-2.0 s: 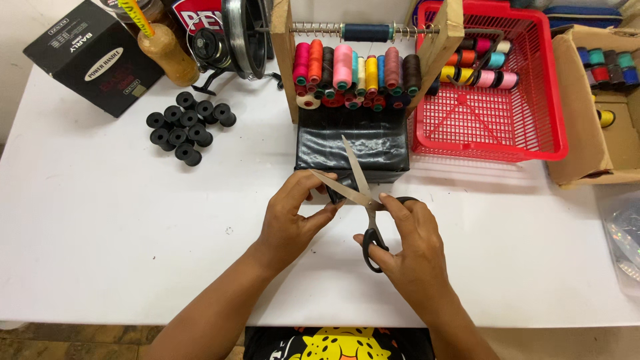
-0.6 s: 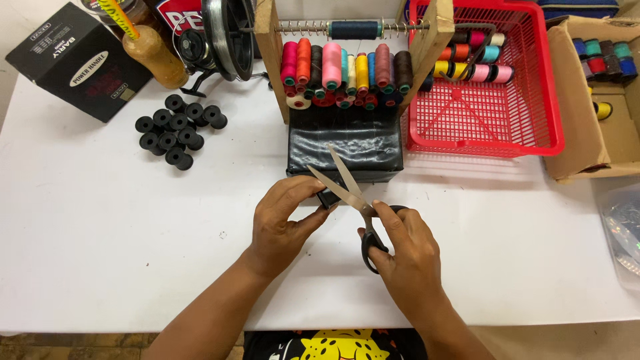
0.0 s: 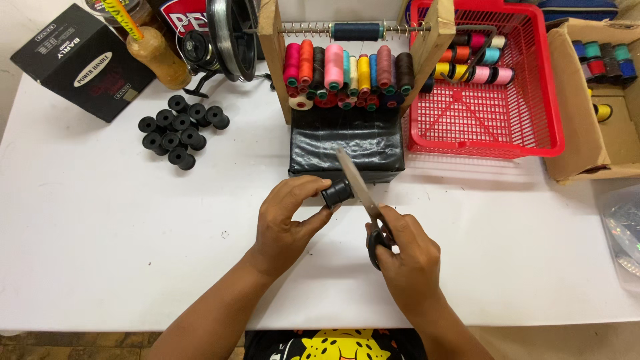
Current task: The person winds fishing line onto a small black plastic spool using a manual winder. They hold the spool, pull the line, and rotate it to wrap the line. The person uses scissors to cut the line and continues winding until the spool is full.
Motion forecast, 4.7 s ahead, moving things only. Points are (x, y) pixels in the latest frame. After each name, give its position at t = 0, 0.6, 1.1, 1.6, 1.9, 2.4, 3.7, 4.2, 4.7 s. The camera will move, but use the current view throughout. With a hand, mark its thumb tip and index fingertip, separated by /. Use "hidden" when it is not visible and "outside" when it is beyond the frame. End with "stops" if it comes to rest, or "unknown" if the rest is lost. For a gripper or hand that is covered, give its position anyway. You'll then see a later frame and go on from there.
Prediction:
black-handled scissors: (374, 212) (393, 208) (382, 209) (381, 210) (377, 208) (354, 206) (359, 208) (360, 209) (390, 204)
small black plastic spool: (337, 193) (337, 193) (338, 197) (321, 195) (315, 192) (316, 196) (321, 199) (321, 198) (318, 194)
left hand: (334, 205)/(327, 183) (336, 206)/(327, 178) (339, 211)/(339, 182) (308, 189)/(323, 181) (306, 181)/(330, 173) (308, 180)/(336, 167) (314, 182)/(340, 175) (312, 182)/(338, 174) (308, 180)/(333, 172)
right hand: (375, 226)/(379, 209) (374, 228)/(386, 203) (366, 234)/(379, 206) (366, 236)/(376, 207) (365, 236)/(379, 204) (348, 237)/(365, 197) (359, 226)/(370, 198) (368, 220)/(371, 202) (372, 223)/(389, 201)

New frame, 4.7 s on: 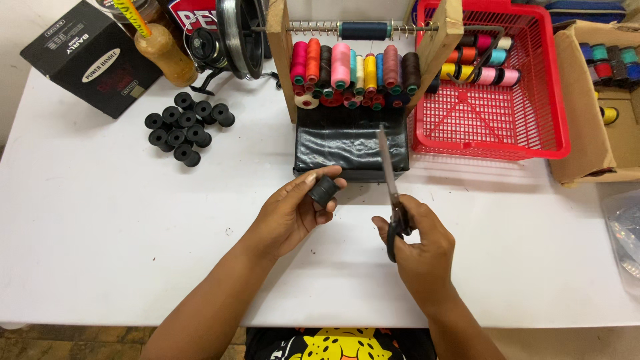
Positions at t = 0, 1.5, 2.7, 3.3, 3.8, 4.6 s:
black-handled scissors: (395, 203) (466, 202) (485, 208) stops
small black plastic spool: (323, 191) (348, 200) (464, 184) (450, 151) (415, 164) (412, 161)
left hand: (314, 177)/(339, 170) (346, 212)/(341, 177) (400, 191)/(424, 159) (381, 205)/(389, 192) (382, 190)/(377, 191) (363, 180)/(357, 179)
right hand: (376, 221)/(394, 200) (491, 223)/(477, 193) (468, 206)/(487, 167) (460, 159)/(466, 142) (426, 169)/(427, 150) (428, 161)/(424, 165)

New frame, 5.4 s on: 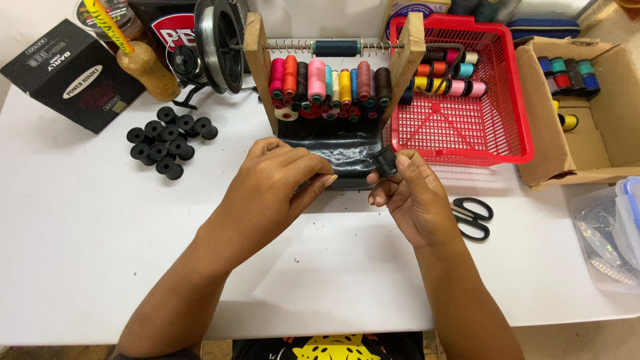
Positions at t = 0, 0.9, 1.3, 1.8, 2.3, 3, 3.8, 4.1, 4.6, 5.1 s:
small black plastic spool: (386, 162) (363, 185) (364, 186) (363, 186) (362, 188) (361, 189) (362, 184) (361, 183) (360, 186) (351, 191)
left hand: (330, 178)/(325, 177) (357, 198)/(365, 165) (360, 197)/(367, 169) (356, 196)/(365, 171) (355, 199)/(362, 174) (357, 201)/(365, 173) (349, 199)/(351, 169) (345, 187)/(346, 183) (349, 178)/(349, 176) (351, 174)/(351, 173)
right hand: (401, 159)/(397, 166) (379, 175)/(369, 173) (375, 180)/(367, 177) (371, 182)/(365, 178) (370, 185)/(364, 179) (374, 182)/(365, 182) (374, 172)/(369, 180) (371, 170)/(368, 179) (369, 172)/(365, 181) (359, 180)/(356, 186)

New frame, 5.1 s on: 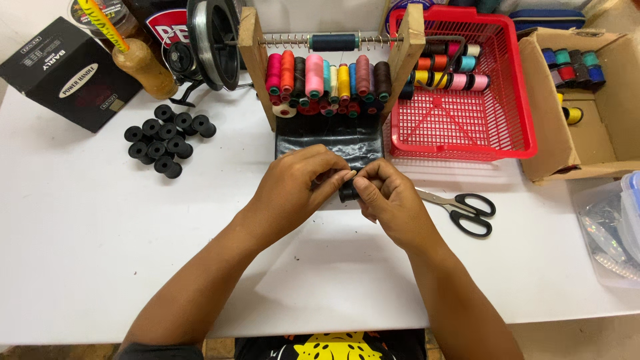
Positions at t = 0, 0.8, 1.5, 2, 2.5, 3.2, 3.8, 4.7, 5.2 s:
small black plastic spool: (350, 188) (352, 177) (360, 181) (361, 180) (365, 183) (391, 189) (416, 162) (355, 190) (359, 215)
left hand: (349, 171)/(349, 170) (344, 159)/(345, 166) (352, 166)/(354, 172) (353, 165)/(354, 173) (351, 163)/(354, 171) (354, 172)/(354, 180) (359, 197)/(364, 175) (331, 155)/(324, 157) (324, 143)/(324, 150)
right hand: (357, 177)/(355, 183) (344, 193)/(359, 158) (343, 179)/(363, 154) (343, 180)/(364, 152) (345, 181)/(356, 152) (393, 199)/(380, 164) (432, 175)/(430, 146) (360, 199)/(357, 179) (366, 227)/(362, 198)

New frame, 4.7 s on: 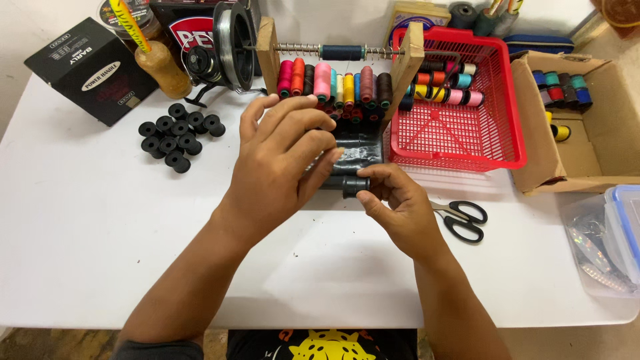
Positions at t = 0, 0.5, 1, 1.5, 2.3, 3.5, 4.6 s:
small black plastic spool: (356, 186) (359, 209) (388, 184) (363, 178) (369, 206) (358, 194) (375, 173)
left hand: (338, 146)/(331, 148) (330, 139)/(330, 146) (349, 235)/(354, 212) (340, 215)/(337, 215) (338, 184)/(340, 190) (342, 134)/(338, 138) (346, 217)/(339, 219)
right hand: (360, 195)/(358, 177) (365, 219)/(362, 193) (396, 196)/(397, 172) (366, 188)/(368, 171) (374, 218)/(376, 190) (364, 205)/(365, 180) (377, 182)/(380, 164)

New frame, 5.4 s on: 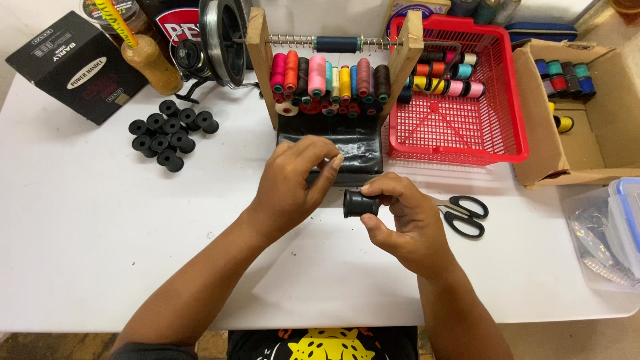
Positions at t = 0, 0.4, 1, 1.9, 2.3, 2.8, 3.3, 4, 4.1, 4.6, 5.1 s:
small black plastic spool: (361, 204) (380, 187) (360, 180) (414, 138) (387, 126) (342, 184) (380, 193) (370, 136) (359, 151) (351, 208) (414, 123)
left hand: (338, 156)/(339, 160) (344, 213)/(349, 198) (335, 199)/(333, 198) (358, 165)/(354, 166) (348, 187)/(340, 187) (325, 150)/(319, 149) (331, 143)/(344, 145) (338, 195)/(325, 196) (325, 177)/(316, 178) (321, 135)/(315, 139) (353, 202)/(353, 182)
right hand: (365, 215)/(366, 188) (383, 200)/(388, 173) (363, 189)/(365, 169) (417, 159)/(442, 126) (386, 145)/(403, 117) (346, 205)/(353, 179) (385, 215)/(400, 180) (372, 153)/(378, 131) (362, 168)/(368, 145) (359, 228)/(365, 202) (416, 138)/(433, 114)

